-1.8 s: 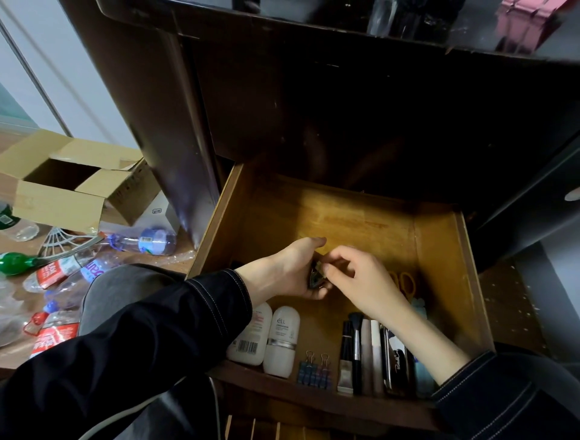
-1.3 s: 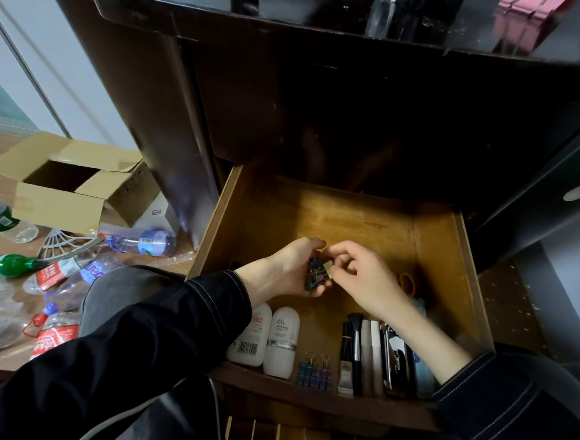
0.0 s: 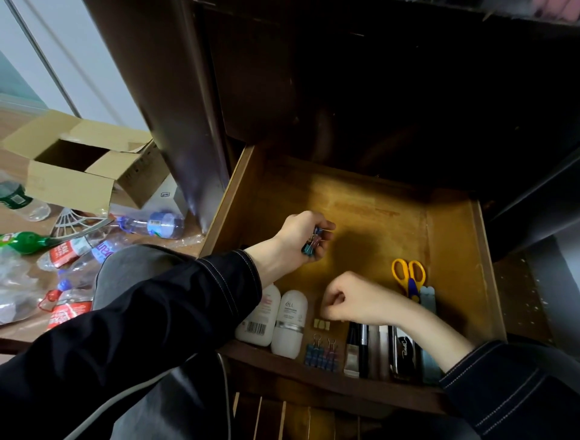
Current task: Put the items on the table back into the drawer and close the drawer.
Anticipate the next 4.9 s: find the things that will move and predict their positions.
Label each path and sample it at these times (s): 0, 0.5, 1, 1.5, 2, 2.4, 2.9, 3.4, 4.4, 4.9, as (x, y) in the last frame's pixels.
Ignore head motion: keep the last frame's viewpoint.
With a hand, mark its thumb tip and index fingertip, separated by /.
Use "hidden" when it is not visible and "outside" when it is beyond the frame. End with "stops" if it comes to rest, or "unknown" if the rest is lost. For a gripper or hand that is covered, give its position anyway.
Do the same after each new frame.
small yellow binder clip: (322, 324) (318, 341) stops
small blue binder clip: hidden hidden hidden (335, 245) (337, 251) (337, 253) (333, 251) (339, 257) (333, 344) (333, 346)
small teal binder clip: (309, 249) (308, 250) (309, 254) (317, 262) (315, 262) (316, 260) (308, 258) (304, 251) stops
left hand: (324, 229)/(332, 230) (324, 231)/(331, 232) (320, 231)/(333, 235) (332, 227)/(345, 250) (334, 221)/(343, 253) (338, 215)/(345, 246) (335, 233)/(335, 243) (319, 227)/(327, 235) (324, 228)/(333, 238) (323, 229)/(333, 238)
right hand: (321, 313)/(325, 317) (318, 328)/(321, 330) (327, 294)/(331, 303) (339, 247)/(334, 243) (343, 245)/(339, 248) (341, 250)/(337, 245) (338, 251)/(339, 252) (344, 247)/(343, 250) (338, 335)/(337, 335) (331, 333)/(335, 335)

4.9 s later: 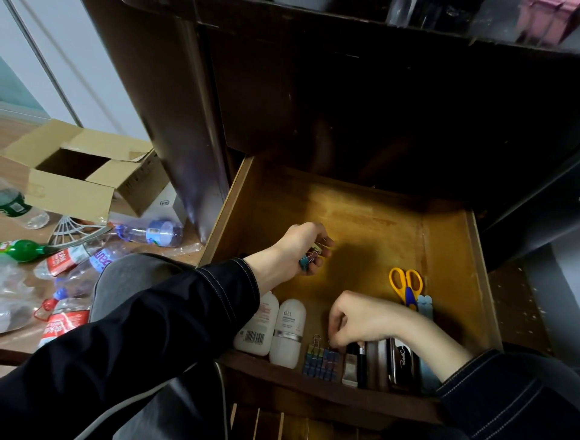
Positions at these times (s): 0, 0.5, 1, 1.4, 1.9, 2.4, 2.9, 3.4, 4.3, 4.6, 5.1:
small yellow binder clip: (316, 249) (325, 253) (336, 272) (321, 334) (317, 341) stops
small pink binder clip: hidden hidden hidden hidden hidden (316, 252) (329, 262) (333, 264) (336, 305) (336, 336) (333, 345)
small teal binder clip: (304, 262) (309, 264) (301, 253) (305, 256) (306, 257) (309, 258) (321, 266) (323, 265) (315, 255) stops
left hand: (321, 238)/(331, 247) (324, 240)/(330, 249) (308, 230)/(322, 237) (316, 236)/(329, 241) (316, 236)/(329, 243) (318, 238)/(331, 242) (334, 234)/(345, 250) (335, 241)/(344, 248) (328, 242)/(330, 246) stops
right hand: (329, 342)/(333, 344) (343, 246)/(344, 247) (339, 263)/(335, 269) (319, 323)/(324, 327) (318, 330)/(321, 332) (325, 303)/(331, 313) (330, 263)/(330, 259) (337, 262)/(336, 261) (339, 298)/(338, 301) (336, 325)/(336, 330) (332, 335)/(332, 338)

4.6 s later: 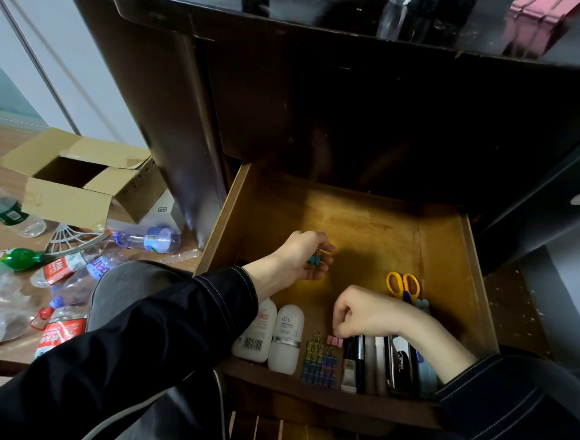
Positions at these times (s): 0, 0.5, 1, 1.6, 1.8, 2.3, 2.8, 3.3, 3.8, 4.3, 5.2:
small teal binder clip: (314, 259) (314, 260) (315, 260) (331, 274) (334, 276) (340, 284) (332, 318) (325, 337) stops
left hand: (326, 248)/(332, 251) (326, 247)/(332, 252) (327, 248)/(333, 252) (334, 242)/(342, 261) (340, 240)/(346, 261) (342, 239)/(348, 258) (331, 248)/(329, 255) (322, 263)/(314, 278) (322, 263)/(317, 275) (312, 263)/(318, 270) (317, 261)/(316, 271)
right hand: (334, 331)/(334, 335) (330, 341)/(331, 344) (328, 339)/(330, 344) (338, 263)/(337, 260) (334, 266)/(335, 258) (338, 274)/(338, 267) (329, 309)/(332, 313) (328, 327)/(332, 329) (328, 329)/(333, 335) (331, 326)/(333, 330) (326, 326)/(325, 330)

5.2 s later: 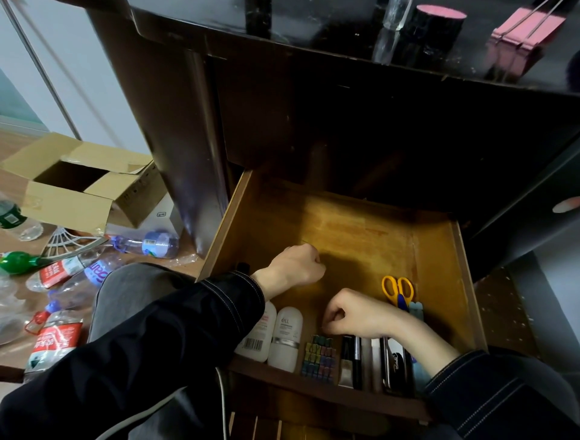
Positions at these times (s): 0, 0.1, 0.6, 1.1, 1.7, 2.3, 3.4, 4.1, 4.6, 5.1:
large pink binder clip: (527, 28) (527, 28) (527, 28) (527, 28) (527, 28) (515, 38) (335, 288) (324, 312) (324, 325) (323, 327)
round black jar with pink lid: (438, 23) (438, 23) (438, 23) (438, 23) (438, 23) (442, 25) (299, 233) (308, 237) (311, 241) (312, 243)
small clear bottle with white cap: (397, 13) (397, 13) (397, 13) (397, 13) hidden hidden (286, 250) (292, 253) (294, 257) (294, 259)
left hand: (316, 264)/(314, 274) (316, 264)/(314, 273) (319, 254)/(318, 262) (372, 184)/(381, 185) (494, 12)/outside (471, 25)/(455, 10) (304, 215)/(306, 231) (315, 218)/(319, 235) (318, 221)/(320, 238) (318, 222)/(320, 239)
right hand: (324, 327)/(323, 332) (323, 328)/(322, 331) (322, 302)/(335, 317) (466, 162)/(436, 171) outside (528, 22)/(524, 26) (338, 263)/(339, 278) (324, 288)/(328, 299) (323, 300)/(326, 309) (319, 301)/(324, 309)

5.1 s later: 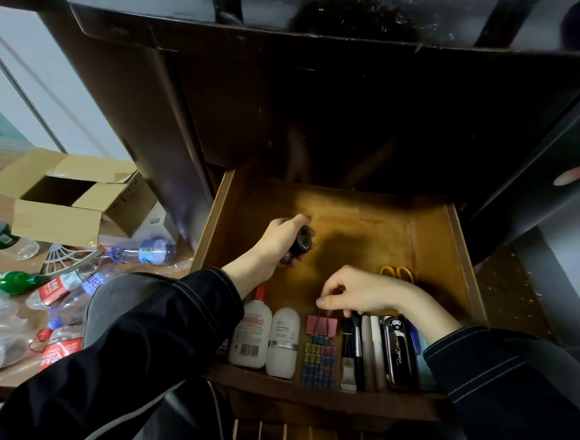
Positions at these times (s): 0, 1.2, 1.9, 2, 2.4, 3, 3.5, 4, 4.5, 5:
round black jar with pink lid: (302, 240) (322, 247) (362, 287) (365, 289) (374, 297) (381, 301) stops
small clear bottle with white cap: (286, 258) (305, 264) (299, 266) (298, 266) (298, 266) (298, 266) (300, 265) (312, 260) (322, 252) (256, 263)
left hand: (308, 218)/(312, 235) (327, 245)/(330, 252) (319, 244)/(323, 255) (319, 244)/(323, 255) (320, 246)/(324, 256) (317, 245)/(321, 255) (311, 249)/(321, 252) (315, 271)/(326, 214) (287, 230)/(285, 220) (218, 246)/(229, 240)
right hand: (315, 300)/(321, 308) (333, 246)/(326, 233) (368, 282)/(353, 274) (371, 283)/(355, 276) (375, 282)/(362, 279) (384, 286)/(368, 289) (366, 272)/(357, 273) (316, 241)/(313, 245) (332, 244)/(330, 239) (259, 248)/(260, 246)

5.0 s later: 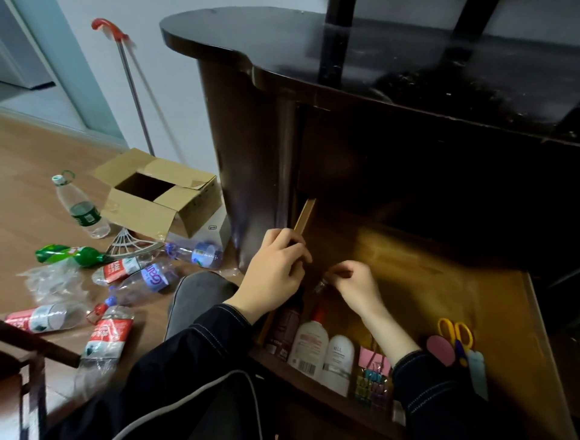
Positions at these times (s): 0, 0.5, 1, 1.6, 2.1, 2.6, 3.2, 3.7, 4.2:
wooden drawer: (403, 331) (403, 331) (403, 331) (403, 331) (403, 331) (399, 329) (399, 295) (397, 272) (396, 260)
small clear bottle with white cap: (321, 286) (310, 302) (306, 310) (311, 310) (311, 310) (311, 310) (311, 310) (311, 310) hidden
left hand: (297, 263)/(308, 260) (298, 264)/(306, 265) (297, 266)/(305, 267) (298, 267)/(304, 266) (362, 386)/(347, 367) (362, 419)/(334, 384) (371, 313)/(359, 301) (329, 304)/(355, 269) (347, 300)/(362, 255)
right hand: (324, 273)/(324, 271) (314, 281)/(314, 279) (309, 293)/(309, 292) (351, 287)/(346, 292) (419, 425)/(421, 420) outside/(418, 419) (418, 338)/(422, 323) (435, 334)/(456, 302) (421, 322)/(445, 285)

